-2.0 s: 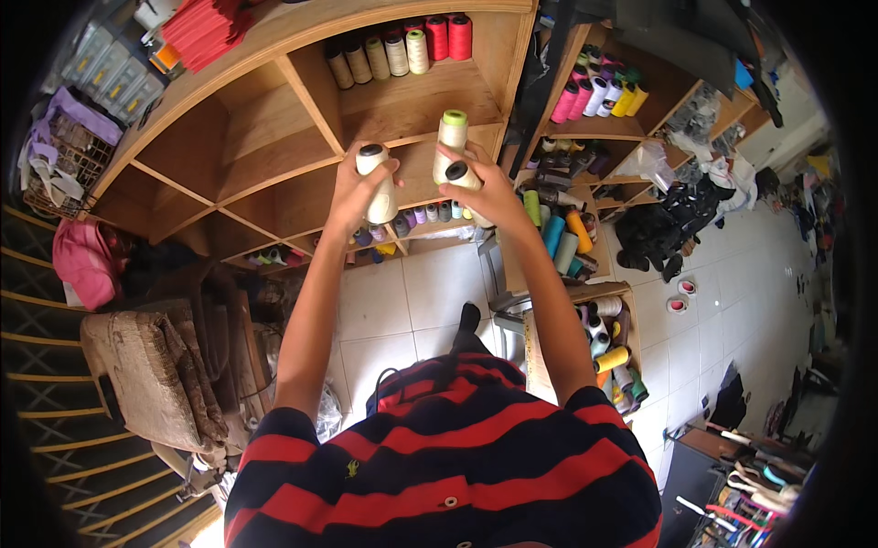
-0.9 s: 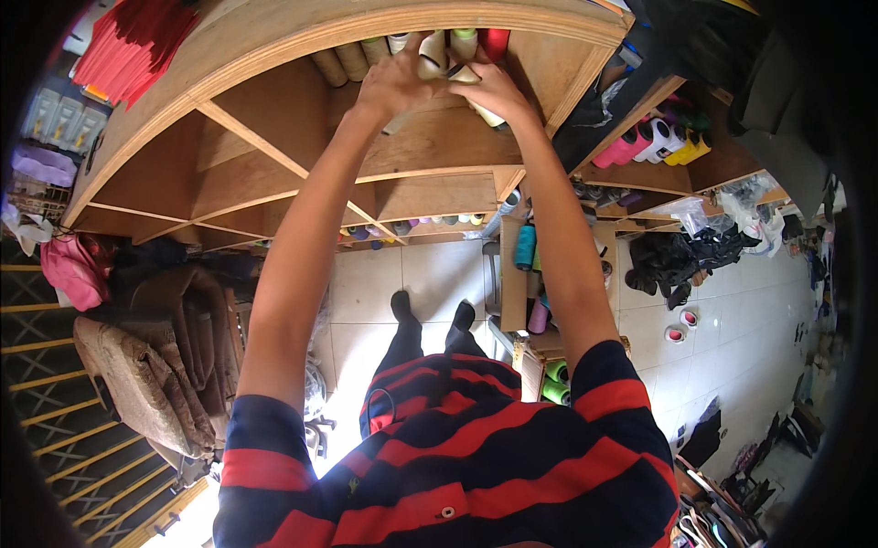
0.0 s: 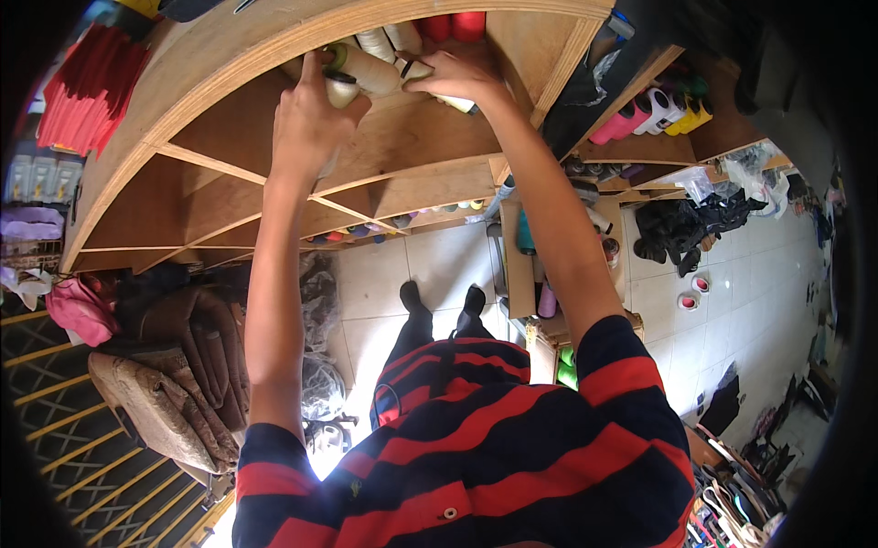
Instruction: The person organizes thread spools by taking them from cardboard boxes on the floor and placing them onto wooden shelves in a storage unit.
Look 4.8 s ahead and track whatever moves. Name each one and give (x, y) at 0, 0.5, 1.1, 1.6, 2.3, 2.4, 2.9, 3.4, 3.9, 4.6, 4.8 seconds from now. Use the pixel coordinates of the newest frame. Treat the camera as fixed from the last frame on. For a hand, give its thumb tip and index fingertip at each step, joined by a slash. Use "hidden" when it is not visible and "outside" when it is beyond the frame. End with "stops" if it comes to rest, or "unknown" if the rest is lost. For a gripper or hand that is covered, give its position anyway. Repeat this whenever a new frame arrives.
cream thread spool with black core: (336, 110) (339, 110) (397, 78) (384, 62) (388, 54) (391, 53) (391, 104) (408, 64) (413, 56) (382, 132) (394, 119)
cream thread spool with green core: (365, 68) (370, 74) (441, 51) (442, 38) (435, 33) (435, 33) (429, 36) (436, 28) (438, 38) (429, 31) (429, 31)
cream thread spool with black core: (436, 82) (439, 87) (469, 110) (462, 101) (458, 87) (458, 89) (459, 98) (460, 99) (456, 96) (465, 77) (463, 74)
left hand: (363, 95)/(332, 57) (365, 99)/(339, 63) (437, 65)/(429, 30) (401, 50)/(387, 14) (398, 26)/(393, 14) (407, 27)/(401, 11) (414, 78)/(394, 49) (440, 43)/(419, 27) (444, 33)/(427, 16) (409, 103)/(396, 76) (424, 94)/(404, 60)
right hand: (405, 93)/(404, 62) (410, 97)/(404, 67) (438, 112)/(425, 77) (428, 98)/(429, 70) (423, 83)/(429, 63) (426, 86)/(433, 64) (423, 98)/(431, 83) (424, 96)/(431, 66) (422, 91)/(431, 57) (433, 60)/(445, 40) (432, 62)/(445, 39)

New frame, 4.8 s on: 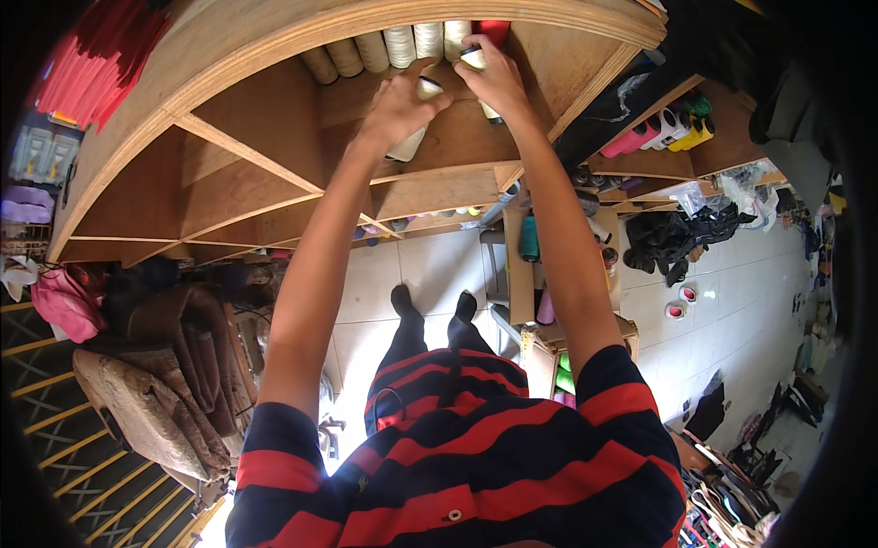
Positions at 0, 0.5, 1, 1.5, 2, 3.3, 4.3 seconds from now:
cream thread spool with black core: (414, 121) (420, 131) (420, 130) (484, 80) (493, 74) (381, 75) (369, 51)
cream thread spool with black core: (483, 82) (486, 86) (490, 90) (493, 130) (490, 122) (499, 77) (499, 70)
left hand: (448, 99)/(427, 62) (454, 113)/(436, 81) (450, 108)/(437, 88) (503, 83)/(474, 55) (496, 85)/(480, 53) (384, 76)/(372, 70) (384, 70)/(357, 64)
right hand: (455, 67)/(468, 46) (454, 67)/(473, 47) (461, 69)/(481, 48) (473, 139)/(486, 110) (470, 126)/(486, 96) (479, 96)/(514, 78) (480, 96)/(513, 83)

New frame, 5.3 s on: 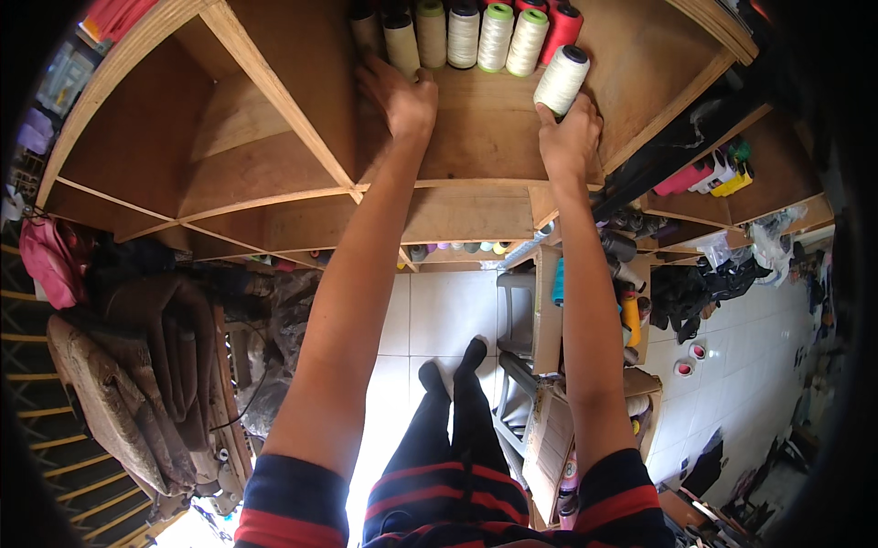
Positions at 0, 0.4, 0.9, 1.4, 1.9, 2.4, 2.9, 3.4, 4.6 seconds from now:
cream thread spool with black core: (401, 44) (376, 45) (389, 41) (380, 47) (370, 48) stops
cream thread spool with black core: (561, 79) (568, 60) (570, 60) (569, 57) (568, 54) (566, 52) stops
left hand: (423, 70)/(370, 52) (414, 73)/(363, 54) (430, 83)/(402, 62) (440, 82)/(410, 71) (427, 88)/(400, 76) (430, 84)/(402, 78) (431, 82)/(414, 82) (429, 86)/(414, 84) (431, 83)/(420, 86)
right hand: (542, 109)/(570, 101) (551, 86)/(577, 91) (550, 85)/(577, 91) (556, 86)/(573, 93) (553, 85)/(569, 88) (552, 83)/(568, 86) (547, 82)/(573, 83) (547, 73)/(577, 76) (534, 73)/(571, 76)

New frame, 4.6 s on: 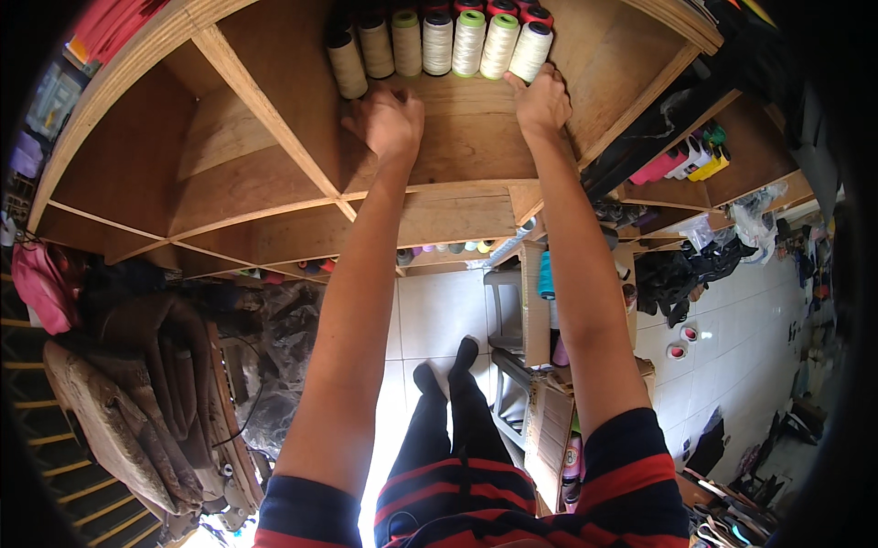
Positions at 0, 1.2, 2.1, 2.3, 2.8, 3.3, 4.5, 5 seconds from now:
beige thread spool with black core: hidden hidden (416, 22) (436, 40) (430, 58) (439, 58) (422, 85) (482, 98)
left hand: (406, 91)/(395, 94) (376, 89)/(366, 89) (385, 85)/(366, 81) (391, 87)/(363, 79) (388, 88)/(358, 76) (387, 91)/(358, 80) (401, 89)/(381, 86) (408, 83)/(401, 90)
right hand: (505, 74)/(541, 75) (366, 7)/outside outside outside (383, 32)/(379, 11) (373, 30)/(380, 27) (377, 54)/(381, 33) (466, 50)/(478, 46)

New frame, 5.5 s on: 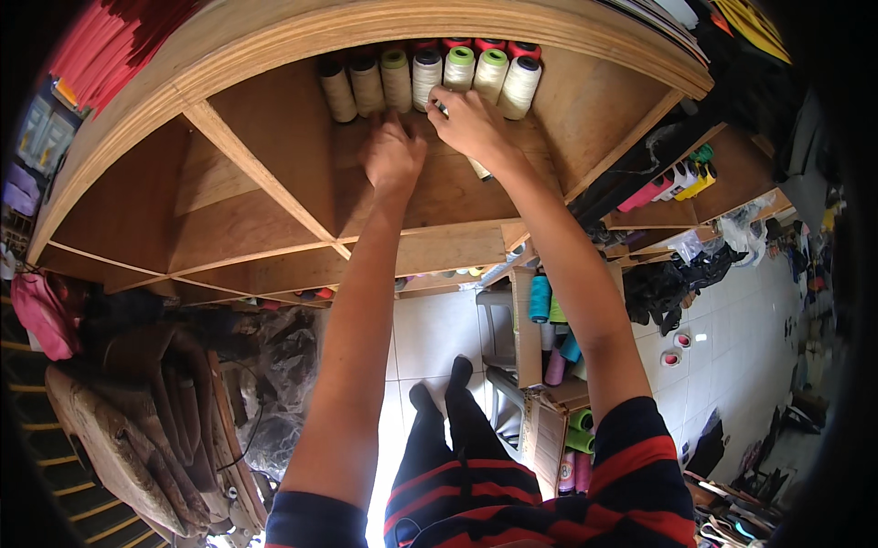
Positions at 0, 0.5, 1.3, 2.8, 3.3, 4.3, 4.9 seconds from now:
beige thread spool with black core: (466, 141) (476, 148) (533, 162) (572, 506) (584, 519) (604, 482) (605, 481)
left hand: (414, 129)/(394, 119) (417, 127)/(399, 121) (456, 143)/(448, 93) (407, 166)/(406, 152) (558, 442)/(565, 435) (593, 396)/(606, 393) (573, 414)/(581, 408)
right hand: (432, 108)/(436, 104) (436, 117)/(447, 108) (511, 128)/(514, 115) (584, 505)/(590, 501) (588, 520)/(601, 516) (596, 486)/(614, 479) (570, 485)/(571, 486)

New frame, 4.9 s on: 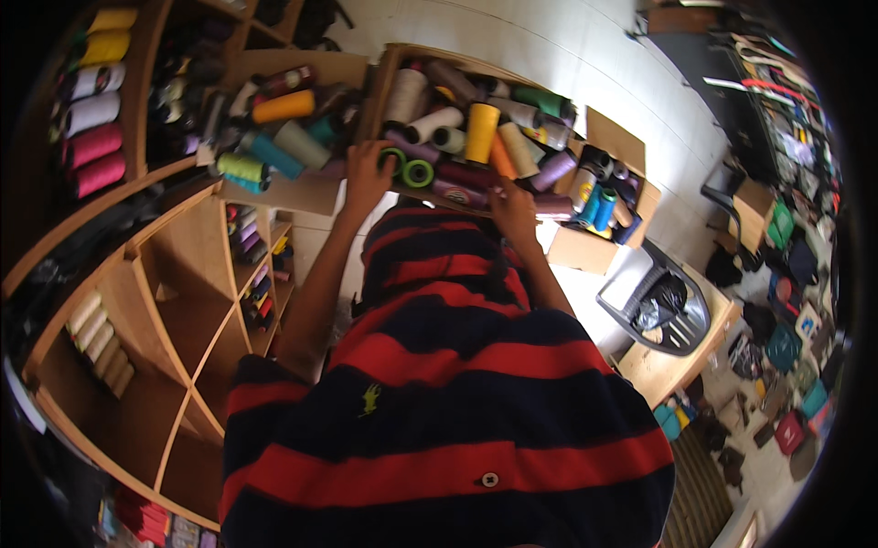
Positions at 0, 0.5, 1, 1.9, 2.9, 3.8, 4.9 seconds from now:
purple thread spool: (553, 170) (553, 170) (548, 170) (592, 191) (401, 114) (528, 219) hidden
mauve thread spool: (550, 205) (548, 206) (545, 207) (545, 207) (554, 214) (570, 233) hidden
left hand: (392, 158)/(390, 144) (381, 149)/(384, 138) (426, 151)/(427, 143) (411, 161)/(422, 155) (373, 105)/(371, 90) (547, 185)/(542, 190) (448, 113)/(428, 82)
right hand: (494, 191)/(500, 185) (574, 203)/(579, 197) (553, 151)/(572, 159) (609, 176)/(601, 162) (569, 181)/(552, 173) (588, 201)/(571, 186) (613, 218)/(632, 211)

